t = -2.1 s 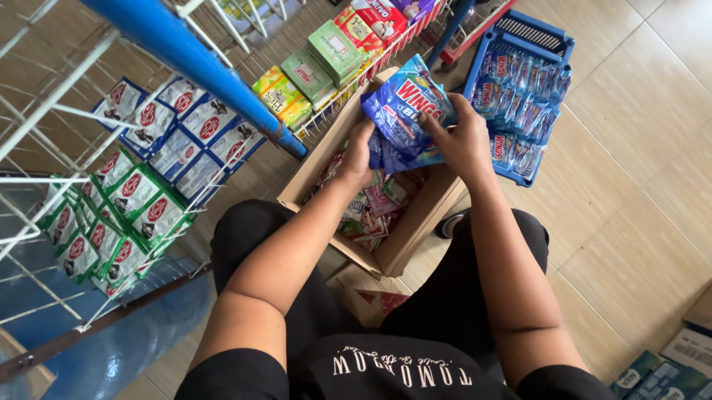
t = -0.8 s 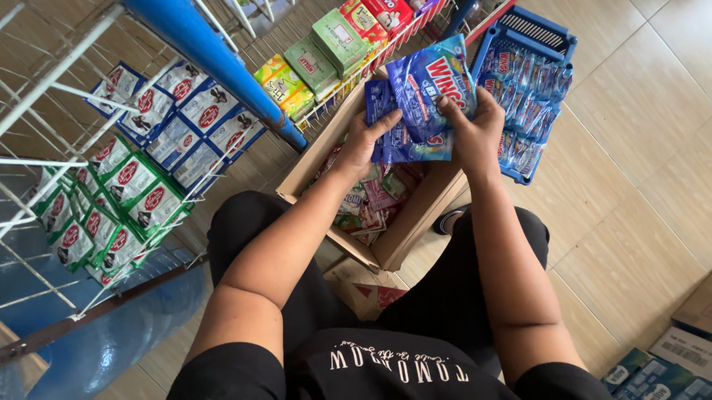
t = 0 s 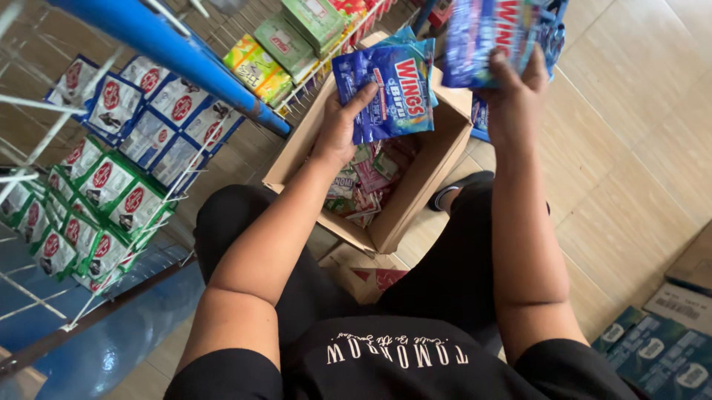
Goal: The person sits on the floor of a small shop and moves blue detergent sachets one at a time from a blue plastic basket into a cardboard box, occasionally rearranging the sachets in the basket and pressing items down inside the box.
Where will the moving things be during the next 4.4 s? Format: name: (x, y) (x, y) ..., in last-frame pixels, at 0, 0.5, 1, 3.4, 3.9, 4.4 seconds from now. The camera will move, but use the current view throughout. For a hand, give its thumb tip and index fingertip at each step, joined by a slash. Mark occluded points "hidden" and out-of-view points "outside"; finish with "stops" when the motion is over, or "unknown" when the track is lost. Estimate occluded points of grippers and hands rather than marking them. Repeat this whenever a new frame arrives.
blue Wings detergent sachet: (492, 39) (412, 87) (428, 86) (518, 102) (502, 104) hidden
blue Wings detergent sachet: (385, 91) (351, 92) (355, 108) (365, 103) (365, 103) (381, 101)
left hand: (371, 88)/(374, 80) (365, 93)/(365, 82) (355, 94)/(361, 87) (346, 85)/(352, 80) (348, 84)/(356, 81) (363, 90)/(367, 91)
right hand: (493, 59)/(505, 41) (407, 104)/(433, 78) (414, 94)/(428, 76) (532, 71)/(522, 79) unknown

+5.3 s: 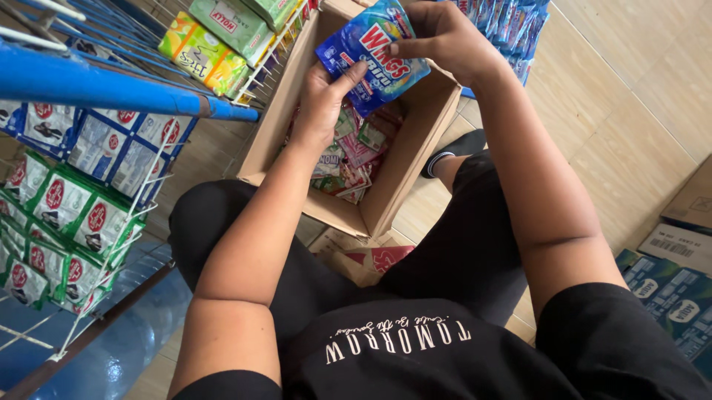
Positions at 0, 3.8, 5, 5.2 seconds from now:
blue plastic basket of detergent sachets: (506, 28) (506, 28) (487, 37) (488, 36)
left hand: (362, 66)/(364, 56) (434, 100)/(440, 84) outside outside
right hand: (392, 53)/(383, 29) (553, 46)/(537, 48) outside/(530, 2) outside/(532, 10)

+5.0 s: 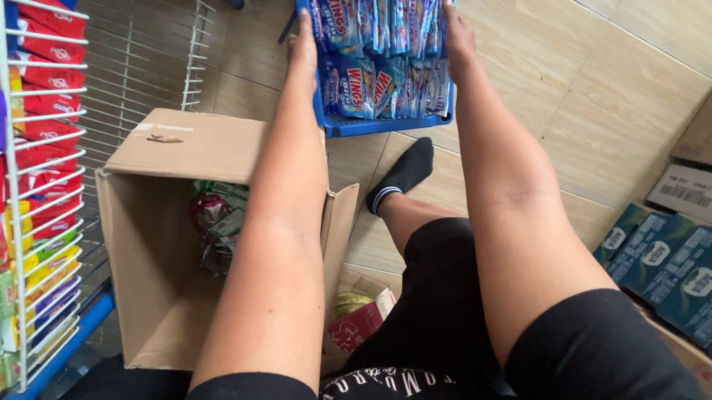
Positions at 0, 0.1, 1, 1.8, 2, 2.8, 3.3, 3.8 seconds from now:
blue plastic basket of detergent sachets: (382, 58) (381, 57) (483, 66) (285, 244) (285, 252) (273, 253) (278, 270) (275, 323)
left hand: outside/(300, 3) outside/(308, 11) outside/(384, 14) (205, 295)/(225, 297) (227, 296)/(242, 301) (237, 282)/(248, 285) (225, 282)/(197, 277) (275, 297)/(251, 292)
right hand: outside outside outside (403, 152)/(402, 174) (377, 163)/(378, 183) (336, 150)/(333, 162) (315, 173)/(321, 175) (346, 231)/(355, 216)

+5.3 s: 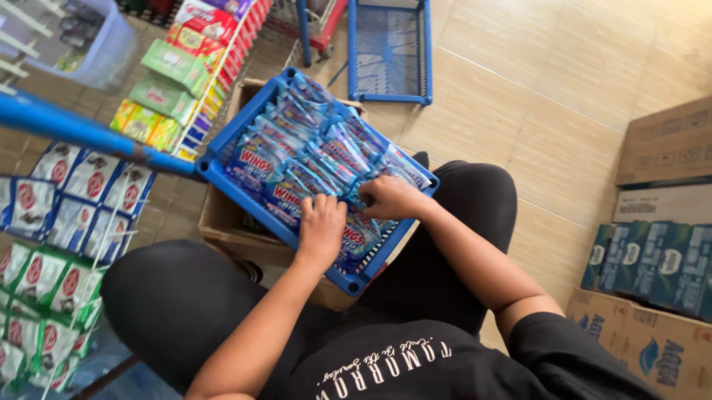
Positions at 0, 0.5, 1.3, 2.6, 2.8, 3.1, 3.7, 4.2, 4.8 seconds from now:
bunch of blue Wings sachets: (356, 233) (356, 233) (359, 205) (350, 189) (349, 189) (350, 183) (351, 182) (349, 181) (356, 176)
left hand: (336, 218)/(339, 213) (345, 207)/(346, 203) (361, 203)/(356, 195) (352, 186)/(346, 178) (351, 187)/(346, 182) (347, 184)/(341, 183) (347, 183)/(342, 183) (346, 181)/(342, 180) (343, 180)/(338, 172)
right hand: (366, 213)/(371, 203) (370, 209)/(363, 191) (370, 195)/(364, 191) (364, 193)/(358, 184) (363, 193)/(358, 184) (367, 189)/(362, 177) (367, 187)/(365, 181) (366, 186)/(363, 179) (374, 172)/(369, 167)

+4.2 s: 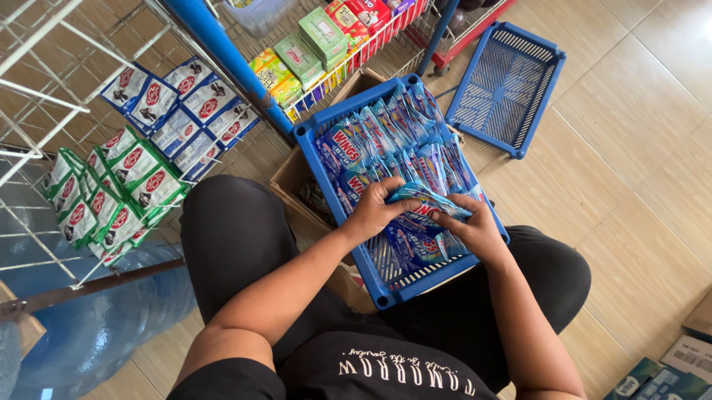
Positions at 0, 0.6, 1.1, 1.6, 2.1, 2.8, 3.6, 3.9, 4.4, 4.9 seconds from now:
bunch of blue Wings sachets: (425, 207) (434, 205) (426, 211) (438, 199) (431, 196) (428, 205) (414, 257) (395, 251) (400, 246) (400, 246)
left hand: (419, 204)/(415, 201) (417, 203)/(415, 192) (407, 209)/(406, 205) (407, 204)/(405, 176) (407, 205)/(414, 199) (404, 210)/(403, 207) (381, 184)/(385, 176) (378, 182)/(383, 175) (381, 172)/(385, 164) (381, 161)/(385, 153)
right hand: (434, 217)/(433, 208) (449, 208)/(445, 201) (440, 212)/(437, 206) (457, 201)/(449, 193) (449, 206)/(444, 191) (444, 230)/(444, 196) (423, 265)/(423, 242) (408, 258)/(416, 241) (439, 233)/(446, 231) (451, 208)/(454, 202)

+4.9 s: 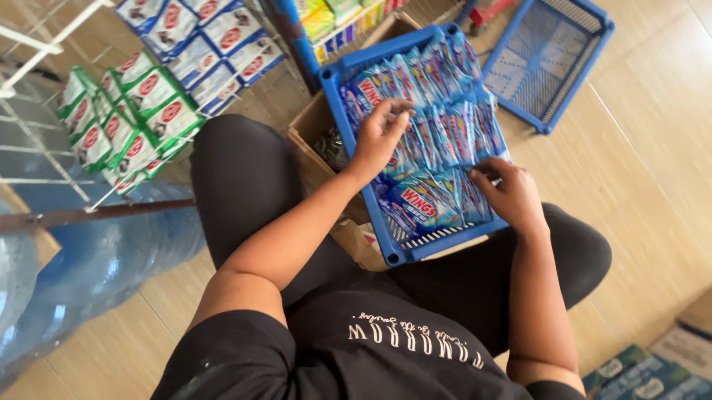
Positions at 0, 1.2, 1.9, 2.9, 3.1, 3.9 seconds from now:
left hand: (407, 116)/(411, 108) (356, 104)/(320, 84) (349, 91)/(341, 79) (343, 99)/(325, 83) (342, 101)/(322, 87) (351, 160)/(352, 174)
right hand: (474, 174)/(478, 169) (498, 178)/(513, 169) (499, 172)/(512, 172) (486, 168)/(497, 171) (487, 169)/(498, 172) (486, 136)/(498, 146)

